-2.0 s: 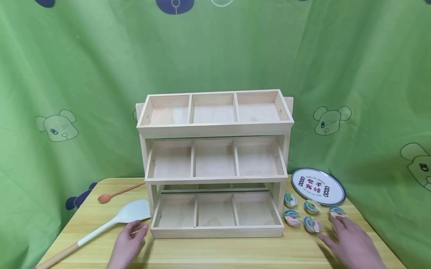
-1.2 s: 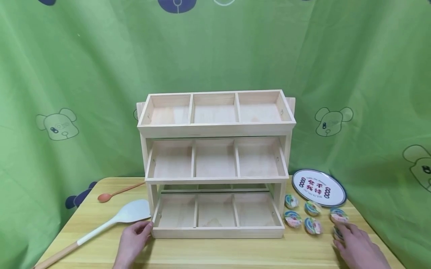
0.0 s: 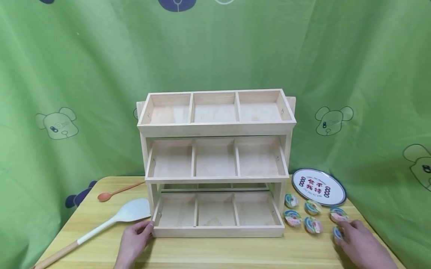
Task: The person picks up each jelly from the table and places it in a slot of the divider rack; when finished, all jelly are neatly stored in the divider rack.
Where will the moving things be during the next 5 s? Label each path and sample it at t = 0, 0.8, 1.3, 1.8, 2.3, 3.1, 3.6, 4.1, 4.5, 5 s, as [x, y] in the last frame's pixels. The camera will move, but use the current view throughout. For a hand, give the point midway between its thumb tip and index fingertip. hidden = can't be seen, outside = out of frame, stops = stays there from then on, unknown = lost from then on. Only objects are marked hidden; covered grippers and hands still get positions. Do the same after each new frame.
small jelly cup with blue and pink lid: [339, 234] [330, 233] [321, 229] [309, 224] [291, 218] [276, 217] [266, 218] [256, 215] [248, 214] [234, 210]
right hand: [341, 227] [335, 230] [324, 227] [312, 221] [296, 215] [280, 216] [271, 215] [262, 214] [254, 214] [240, 210]

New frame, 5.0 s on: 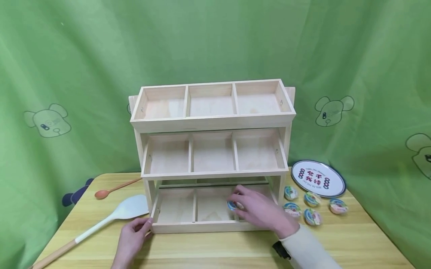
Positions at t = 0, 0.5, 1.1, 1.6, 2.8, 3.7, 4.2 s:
small jelly cup with blue and pink lid: [233, 205] [223, 204] [212, 204] [201, 202] [172, 203] [164, 201] [164, 202]
right hand: [239, 205] [229, 203] [219, 204] [206, 202] [179, 203] [174, 203] [174, 204]

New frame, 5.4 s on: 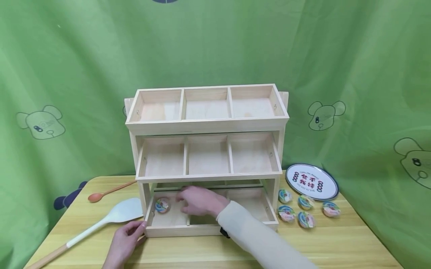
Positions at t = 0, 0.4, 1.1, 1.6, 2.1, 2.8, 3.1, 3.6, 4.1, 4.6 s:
right hand: [190, 204] [200, 204] [220, 205] [225, 205] [235, 207] [250, 209] [257, 210] [264, 209] [276, 210] [291, 207]

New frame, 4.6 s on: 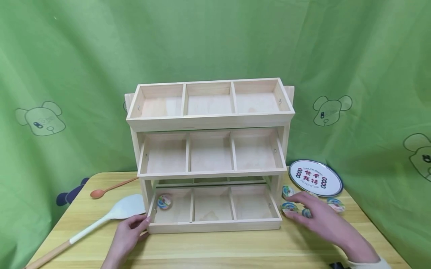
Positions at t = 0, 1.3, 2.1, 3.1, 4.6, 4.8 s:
small jelly cup with blue and pink lid: [308, 214] [308, 217] [308, 217] [304, 217] [264, 208] [258, 207]
right hand: [295, 204] [311, 215] [313, 214] [307, 215] [268, 207] [263, 206]

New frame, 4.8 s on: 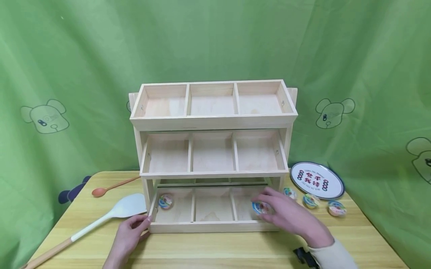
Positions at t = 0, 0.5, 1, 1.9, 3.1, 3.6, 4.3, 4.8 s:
small jelly cup with blue and pink lid: [260, 208] [247, 207] [235, 205] [214, 208] [180, 211] [174, 214] stops
right hand: [265, 207] [250, 207] [239, 205] [218, 210] [186, 211] [180, 213] stops

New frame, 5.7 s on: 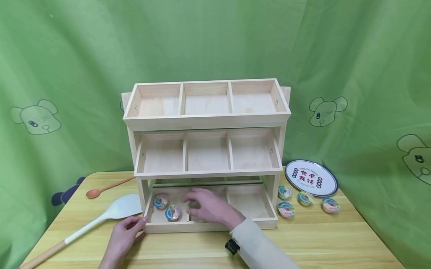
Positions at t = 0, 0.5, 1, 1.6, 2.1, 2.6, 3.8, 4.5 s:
right hand: [196, 205] [206, 209] [217, 211] [229, 209] [244, 208] [260, 209] [291, 209] [289, 209]

